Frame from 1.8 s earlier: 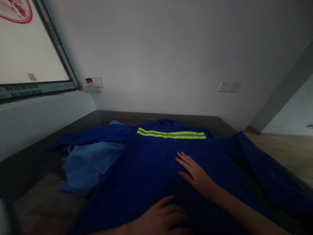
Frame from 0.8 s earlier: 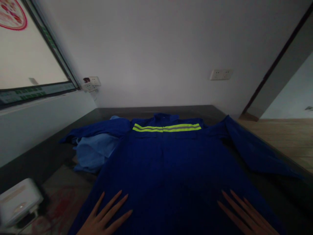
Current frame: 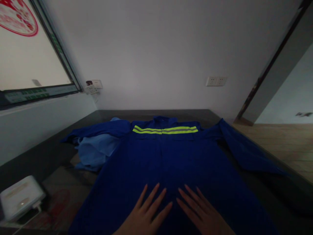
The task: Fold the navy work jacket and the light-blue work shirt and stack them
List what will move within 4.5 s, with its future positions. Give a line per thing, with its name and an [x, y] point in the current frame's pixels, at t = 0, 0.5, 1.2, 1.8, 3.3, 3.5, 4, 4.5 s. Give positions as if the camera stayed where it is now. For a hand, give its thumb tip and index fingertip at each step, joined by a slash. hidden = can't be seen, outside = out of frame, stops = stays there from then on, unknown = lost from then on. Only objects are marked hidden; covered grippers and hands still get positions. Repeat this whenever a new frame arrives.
navy work jacket with reflective stripe: [162, 164] [162, 164] [161, 156] [161, 150] stops
left hand: [153, 219]/[170, 205] outside/[177, 207] [155, 124]/[157, 122] [155, 123]/[154, 118] [154, 119]/[155, 119] [153, 117]/[153, 115] [153, 117]/[154, 118] [154, 113]/[153, 116]
right hand: [189, 226]/[180, 201] outside/[175, 207] [176, 122]/[175, 122] [174, 117]/[175, 122] [176, 116]/[175, 115] [176, 116]/[175, 114] [176, 115]/[176, 113] [176, 115]/[177, 113]

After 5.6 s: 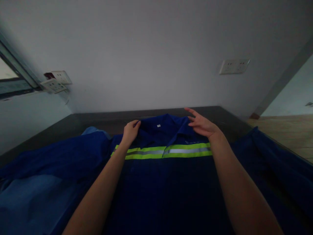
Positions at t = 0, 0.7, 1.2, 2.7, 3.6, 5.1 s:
left hand: [140, 122]/[142, 123] [144, 121]/[147, 121] [140, 121]/[142, 120] [160, 147]/[159, 146] [163, 140]/[162, 143] [166, 144]/[165, 141]
right hand: [189, 126]/[185, 108] [172, 125]/[174, 118] [181, 120]/[179, 119] [167, 150]/[166, 144] [175, 127]/[174, 127] [178, 134]/[180, 127]

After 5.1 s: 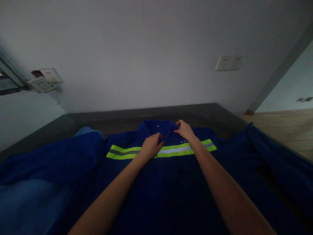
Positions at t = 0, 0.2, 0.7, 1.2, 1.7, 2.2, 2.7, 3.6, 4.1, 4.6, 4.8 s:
left hand: [163, 143]/[162, 139] [162, 142]/[166, 135] [174, 151]/[171, 140] [174, 151]/[174, 141] [174, 151]/[173, 141] [138, 131]/[138, 126] [140, 133]/[138, 130] [132, 130]/[134, 128] [136, 126]/[134, 127] [143, 123]/[146, 126] [146, 122]/[148, 123]
right hand: [175, 131]/[176, 125] [174, 126]/[174, 123] [167, 131]/[168, 125] [174, 122]/[173, 117] [167, 130]/[169, 124] [159, 126]/[159, 122] [148, 136]/[147, 131] [147, 141]/[146, 136] stops

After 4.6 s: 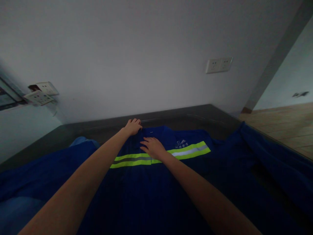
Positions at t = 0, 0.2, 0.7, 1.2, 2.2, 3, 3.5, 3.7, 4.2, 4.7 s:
left hand: [138, 129]/[141, 131] [141, 128]/[143, 129] [139, 129]/[139, 130] [142, 128]/[141, 128] [128, 136]/[131, 134] [138, 142]/[140, 138] [138, 140]/[139, 129] [139, 140]/[140, 130] [133, 137]/[136, 129] [122, 156]/[124, 147]

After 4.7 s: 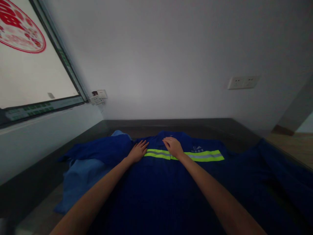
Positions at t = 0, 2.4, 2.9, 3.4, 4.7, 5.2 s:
navy work jacket with reflective stripe: [169, 187] hidden hidden [168, 185] [176, 188] [174, 185]
right hand: [164, 142]/[162, 141] [149, 148]/[153, 142] [149, 147]/[153, 142] [150, 146]/[152, 142] outside unknown

